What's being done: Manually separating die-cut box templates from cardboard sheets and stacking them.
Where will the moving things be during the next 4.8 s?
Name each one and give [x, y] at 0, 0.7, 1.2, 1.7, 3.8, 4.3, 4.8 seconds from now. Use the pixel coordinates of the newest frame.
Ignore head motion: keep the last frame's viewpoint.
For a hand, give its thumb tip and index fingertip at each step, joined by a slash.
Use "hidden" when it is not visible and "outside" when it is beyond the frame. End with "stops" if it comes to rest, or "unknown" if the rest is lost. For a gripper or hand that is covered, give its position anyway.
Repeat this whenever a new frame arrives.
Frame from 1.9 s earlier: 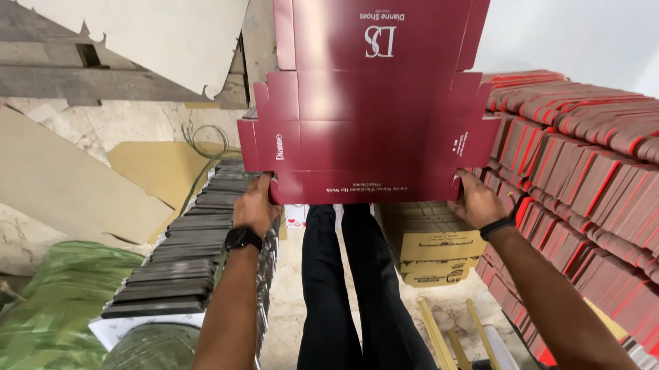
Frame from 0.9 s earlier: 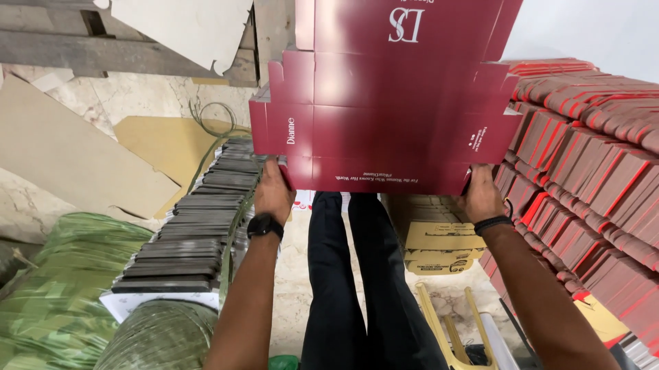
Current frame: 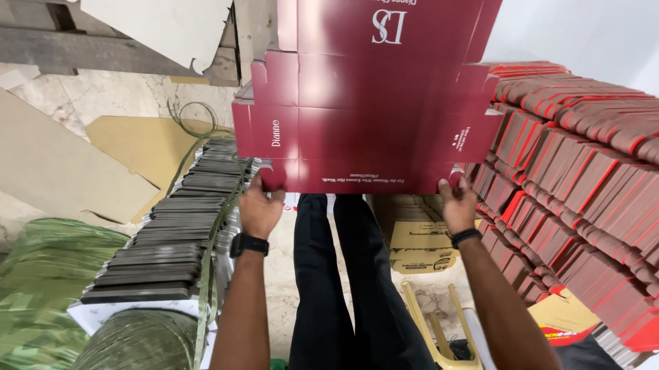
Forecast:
maroon die-cut box templates: [375, 72] [375, 71] [374, 70] [391, 85] stops
left hand: [280, 188]/[266, 173] [246, 159]/[224, 144] [250, 128]/[237, 120] [273, 217]/[229, 195] unknown
right hand: [440, 179]/[445, 172] [480, 164]/[488, 154] [458, 131]/[478, 124] [454, 217]/[469, 217] outside outside outside

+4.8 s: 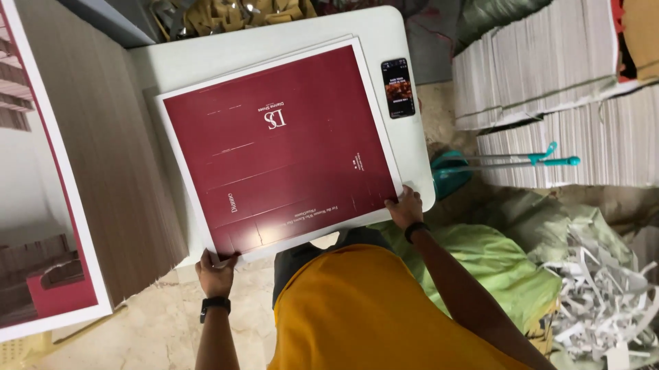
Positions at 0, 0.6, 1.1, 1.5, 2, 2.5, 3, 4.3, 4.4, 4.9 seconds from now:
maroon printed sheets with white borders: [282, 150] [286, 148] [290, 147] [289, 147] [293, 140] [292, 143] [294, 142] [291, 144] [284, 145] [280, 149]
left hand: [238, 258]/[209, 248] [233, 272]/[210, 253] [223, 258]/[199, 253] [213, 252]/[208, 253] [202, 273]/[206, 269] [218, 275]/[220, 273] [227, 266]/[228, 268] [225, 250]/[227, 255] [225, 247]/[219, 262] [217, 252]/[215, 260]
right hand: [384, 202]/[403, 186] [395, 209]/[397, 173] [390, 180]/[401, 177] [383, 183]/[391, 178] [391, 178]/[390, 179] [388, 179]/[386, 177] [394, 179]/[394, 175] [381, 184]/[384, 178] [386, 182]/[389, 176] [390, 184]/[393, 180]

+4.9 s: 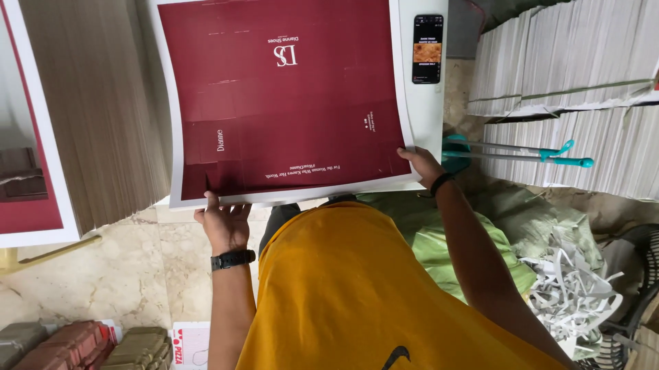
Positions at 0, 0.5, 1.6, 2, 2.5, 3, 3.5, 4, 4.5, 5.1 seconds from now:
maroon printed sheets with white borders: [288, 92] [282, 88] [287, 85] [289, 90] [295, 97] [294, 106] [301, 107] [303, 103] [296, 106] [289, 100]
left hand: [207, 192]/[203, 200] [215, 188]/[190, 192] [197, 180]/[198, 186] [216, 190]/[220, 192] [234, 211]/[231, 209] [239, 207]/[234, 205] [240, 216]/[237, 214] [239, 221]/[238, 222] [237, 204]/[241, 209] [213, 210]/[198, 218]
right hand: [401, 151]/[403, 148] [403, 142]/[404, 140] [439, 127]/[420, 138] [393, 139]/[395, 136] [402, 140]/[410, 139] [393, 142]/[402, 141] [402, 151]/[409, 151] [407, 154]/[413, 155] [392, 145]/[405, 144] [392, 143]/[409, 141]

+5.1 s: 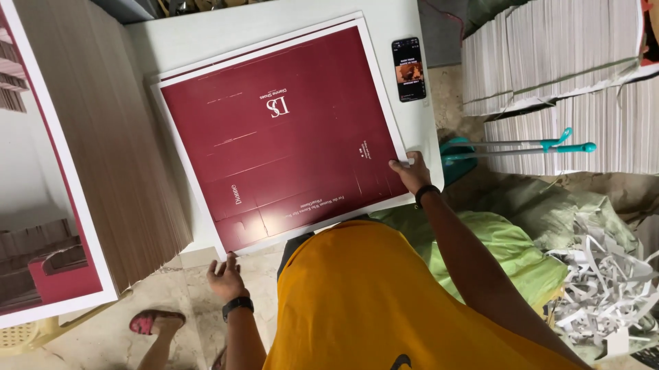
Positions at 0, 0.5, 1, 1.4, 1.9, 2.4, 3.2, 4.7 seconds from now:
maroon printed sheets with white borders: [286, 138] [287, 138] [289, 134] [290, 135] [292, 137] [290, 136] [284, 124] [283, 125]
left hand: [231, 251]/[218, 260] [242, 257]/[232, 263] [237, 254]/[218, 251] [239, 254]/[222, 251] [228, 237]/[220, 235] [231, 220]/[221, 221] [225, 212]/[216, 219] [241, 250]/[212, 233]
right hand: [389, 161]/[405, 156] [408, 192]/[413, 179] [408, 195]/[413, 175] [409, 195]/[414, 174] [407, 168]/[412, 162] [385, 151]/[404, 151] [384, 143]/[405, 142] [405, 184]/[404, 151]

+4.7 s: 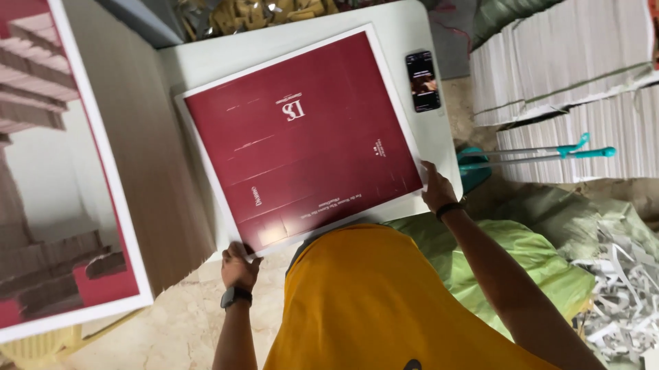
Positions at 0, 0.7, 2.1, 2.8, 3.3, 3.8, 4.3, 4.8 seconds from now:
left hand: [262, 262]/[235, 246] [258, 254]/[236, 242] [214, 155]/[209, 153] [242, 244]/[243, 253] [245, 244]/[235, 243] [246, 241]/[241, 236] [243, 242]/[236, 236] [253, 241]/[241, 236]
right hand: [423, 194]/[421, 162] [417, 200]/[423, 165] [387, 78]/[392, 75] [426, 176]/[430, 190] [426, 180]/[429, 187] [433, 183]/[436, 193] [439, 186]/[444, 190] [437, 180]/[443, 187]

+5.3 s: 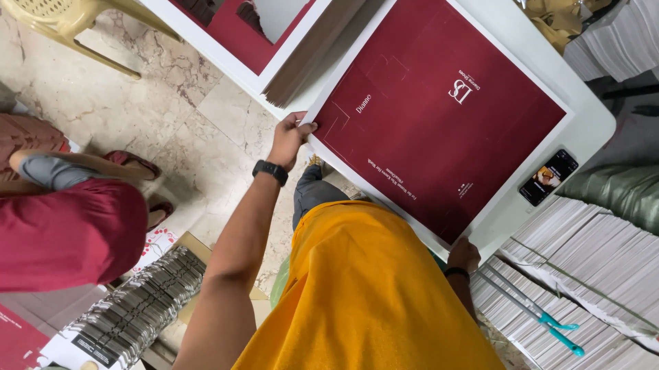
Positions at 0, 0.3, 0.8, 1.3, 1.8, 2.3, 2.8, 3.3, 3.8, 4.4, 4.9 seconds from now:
left hand: [315, 127]/[312, 115] [323, 129]/[316, 127] [326, 120]/[336, 129] [336, 155]/[323, 159] [330, 151]/[324, 156] [329, 162]/[321, 159] [345, 174]/[333, 157] [355, 158]/[342, 159] [355, 158]/[331, 165] [351, 166]/[349, 171] [357, 168]/[350, 171]
right hand: [464, 238]/[459, 242] [460, 243]/[467, 246] [396, 198]/[404, 177] [393, 198]/[398, 180] [396, 198]/[398, 179] [394, 199]/[397, 180] [391, 198]/[396, 180] [375, 219]/[372, 203] [383, 183]/[385, 194] [381, 168]/[386, 176] [478, 252]/[464, 254]

